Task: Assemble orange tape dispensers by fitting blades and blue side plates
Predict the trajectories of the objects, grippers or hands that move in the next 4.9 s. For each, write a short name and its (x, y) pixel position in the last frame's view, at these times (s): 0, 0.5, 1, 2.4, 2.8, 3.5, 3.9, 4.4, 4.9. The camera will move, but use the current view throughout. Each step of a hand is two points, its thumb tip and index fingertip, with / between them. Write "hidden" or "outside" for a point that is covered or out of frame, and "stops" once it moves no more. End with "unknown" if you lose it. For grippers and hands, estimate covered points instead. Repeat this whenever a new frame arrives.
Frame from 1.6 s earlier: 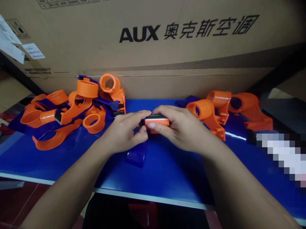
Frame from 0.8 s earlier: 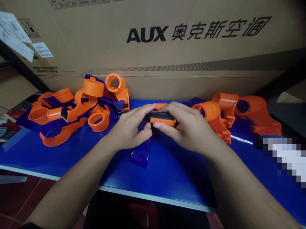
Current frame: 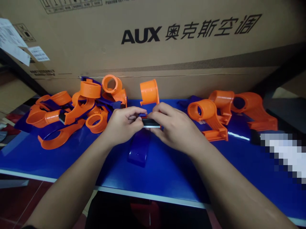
orange tape dispenser frame: (150, 99) (152, 98) (154, 92) (159, 104) (155, 107) (155, 115) (158, 114) (168, 106) (157, 112)
black roller: (151, 122) (151, 121) (154, 119) (164, 116) (161, 117) (155, 109) (146, 109) (150, 121) (152, 132)
serrated metal blade: (152, 127) (151, 126) (154, 124) hidden hidden (154, 111) (159, 110) hidden hidden
left hand: (141, 119)/(147, 114) (139, 117)/(147, 110) (148, 123)/(144, 112) (163, 150)/(158, 145) (154, 124)/(150, 108) (148, 116)/(150, 108) (141, 110)/(140, 106) (157, 136)/(152, 138) (154, 121)/(152, 112)
right hand: (150, 125)/(148, 120) (151, 123)/(146, 117) (150, 121)/(147, 113) (162, 119)/(159, 115) (158, 121)/(153, 114) (150, 121)/(151, 106) (156, 118)/(155, 103) (166, 111)/(165, 100) (159, 118)/(152, 108)

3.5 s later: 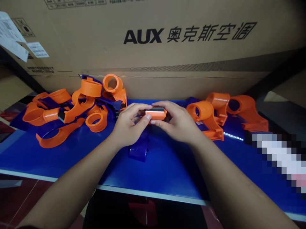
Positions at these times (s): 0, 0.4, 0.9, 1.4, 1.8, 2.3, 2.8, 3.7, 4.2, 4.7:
orange tape dispenser frame: (156, 114) (158, 114) (169, 107) (157, 112) (156, 114) (187, 101) (165, 112) (175, 121) (185, 113) (184, 109)
curved blue plastic plate: (139, 148) (139, 148) (139, 148) (139, 148) (139, 148) (139, 148) (139, 148) (152, 154) hidden hidden
black roller: (157, 109) (148, 108) (151, 121) (153, 132) (153, 132) (153, 132) (153, 132) (156, 137) hidden hidden
serrated metal blade: (155, 111) (160, 110) hidden hidden hidden (144, 113) hidden hidden (155, 116) (157, 115)
small blue side plate: hidden hidden hidden hidden hidden (154, 147) (154, 147) (158, 154) hidden hidden
left hand: (149, 116)/(152, 108) (143, 109)/(141, 106) (157, 135)/(152, 137) (155, 121)/(152, 112) (147, 118)/(149, 121) (139, 115)/(138, 118) (142, 123)/(137, 126) (161, 167)/(153, 124) (189, 153)/(178, 112) unknown
right hand: (151, 121)/(152, 105) (157, 117)/(156, 103) (167, 111)/(165, 100) (159, 118)/(153, 108) (158, 120)/(150, 111) (183, 108)/(182, 96) (173, 121)/(157, 109) (177, 112)/(170, 104) (178, 111)/(171, 104) (174, 112)/(168, 105)

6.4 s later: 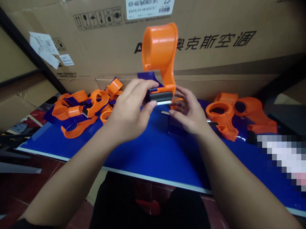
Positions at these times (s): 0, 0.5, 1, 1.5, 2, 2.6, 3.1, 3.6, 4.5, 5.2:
orange tape dispenser frame: (160, 60) (167, 91) (161, 92) (156, 105) (163, 114) (164, 115) (163, 116) (156, 100) (176, 97) (168, 102)
curved blue plastic plate: (147, 78) (179, 98) (168, 97) (175, 95) (170, 92) (163, 94) (161, 96) (167, 96) (144, 128) (146, 138)
black roller: (161, 96) (152, 96) hidden hidden hidden hidden hidden hidden hidden hidden
serrated metal blade: (164, 102) hidden hidden hidden (165, 121) (161, 121) (161, 123) hidden hidden hidden
left hand: (153, 102)/(156, 86) (152, 98)/(154, 92) (156, 102)/(154, 104) (156, 102)/(163, 108) (160, 107)/(158, 104) (157, 108)/(156, 114) (156, 107)/(154, 114) (162, 110)/(156, 111) (139, 124)/(141, 123) (154, 121)/(151, 110)
right hand: (168, 110)/(174, 87) (175, 99)/(181, 88) (171, 104)/(195, 77) (157, 108)/(157, 105) (160, 110)/(160, 107) (157, 110)/(158, 109) (156, 111)/(157, 111) (156, 116)/(157, 115) (175, 97)/(175, 104) (165, 106)/(169, 111)

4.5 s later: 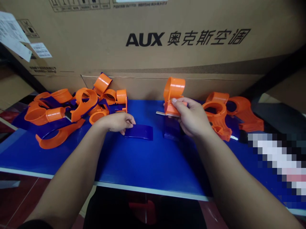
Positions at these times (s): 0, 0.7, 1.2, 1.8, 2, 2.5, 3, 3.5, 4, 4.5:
orange tape dispenser frame: (174, 97) (165, 103) (156, 100) (159, 97) (158, 102) (153, 105) (151, 107) (156, 108) (160, 108) (156, 109)
curved blue plastic plate: (139, 132) (141, 145) stops
black roller: hidden hidden hidden (157, 116) (157, 115) (157, 119) (156, 121) (162, 115) (163, 115) (158, 121)
small blue side plate: hidden hidden (162, 119) (152, 111) (148, 110) (147, 112) (146, 115) (137, 116) (141, 126) (140, 128)
left hand: (132, 126)/(134, 126) (149, 124)/(145, 110) (159, 119)/(157, 113) (151, 107)/(149, 107) (152, 109)/(152, 107) (154, 113)/(150, 113) (152, 113)/(146, 113) (145, 116)/(140, 119) (146, 130)/(144, 126) (153, 119)/(154, 119)
right hand: (172, 97)/(172, 104) (161, 107)/(165, 112) (155, 121)/(154, 109) (150, 119)/(152, 111) (151, 120)/(156, 117) (146, 124)/(152, 120) (147, 122)/(152, 121) (154, 117)/(157, 116) (156, 117)/(157, 115) (151, 123)/(151, 119)

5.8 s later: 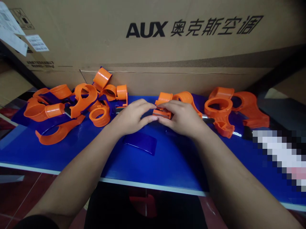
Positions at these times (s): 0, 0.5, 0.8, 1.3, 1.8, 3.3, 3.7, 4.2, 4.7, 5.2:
orange tape dispenser frame: (164, 106) (163, 108) (163, 109) (166, 110) (166, 107) (166, 105) (171, 100) (169, 100) (167, 99) hidden
orange tape dispenser frame: (122, 97) (122, 97) (122, 97) (122, 97) (122, 97) (122, 97) (122, 97) (122, 97) (123, 93) (173, 76)
curved blue plastic plate: (141, 142) (141, 142) (141, 142) (141, 142) (141, 142) (163, 141) (173, 143) (168, 143) stops
serrated metal blade: hidden hidden hidden (152, 109) (143, 107) (147, 111) (152, 111) (158, 110) stops
left hand: (156, 117)/(156, 108) (150, 113)/(151, 116) (151, 113)/(151, 116) (141, 108)/(146, 111) (138, 106)/(136, 110) (161, 153)/(154, 112) (176, 155)/(167, 111) (162, 123)/(153, 99) (126, 101)/(125, 102) (146, 87)/(152, 94)
right hand: (156, 116)/(156, 108) (159, 118)/(155, 108) (160, 119)/(156, 107) (165, 118)/(160, 107) (168, 119)/(168, 116) (160, 120)/(156, 108) (162, 120)/(155, 109) (162, 117)/(157, 104) (161, 116)/(157, 104) (167, 98)/(167, 90)

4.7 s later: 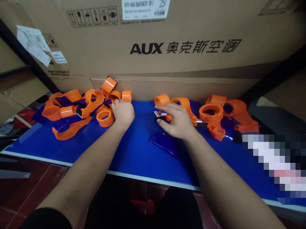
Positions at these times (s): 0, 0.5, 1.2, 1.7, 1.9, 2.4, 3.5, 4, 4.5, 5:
orange tape dispenser frame: (126, 99) (160, 89) (154, 110) (152, 112) (152, 112) (153, 113) (160, 107) (157, 106) (146, 101) (146, 96)
curved blue plastic plate: hidden (169, 90) (160, 99) (160, 99) (159, 99) (159, 100) (137, 111) (134, 108) stops
left hand: (129, 106)/(128, 106) (145, 94)/(150, 100) (153, 106)/(152, 108) (158, 111)/(156, 116) (158, 112)/(156, 118) (158, 111)/(156, 118) (140, 114)/(136, 116) (163, 123)/(158, 104) (157, 113)/(155, 99) (153, 106)/(150, 97)
right hand: (158, 119)/(154, 109) (164, 104)/(164, 97) (158, 106)/(161, 98) (159, 107)/(163, 98) (159, 107)/(163, 99) (158, 106)/(161, 101) (166, 106)/(172, 102) (168, 105)/(171, 104) (176, 100)/(166, 97) (150, 116)/(153, 103)

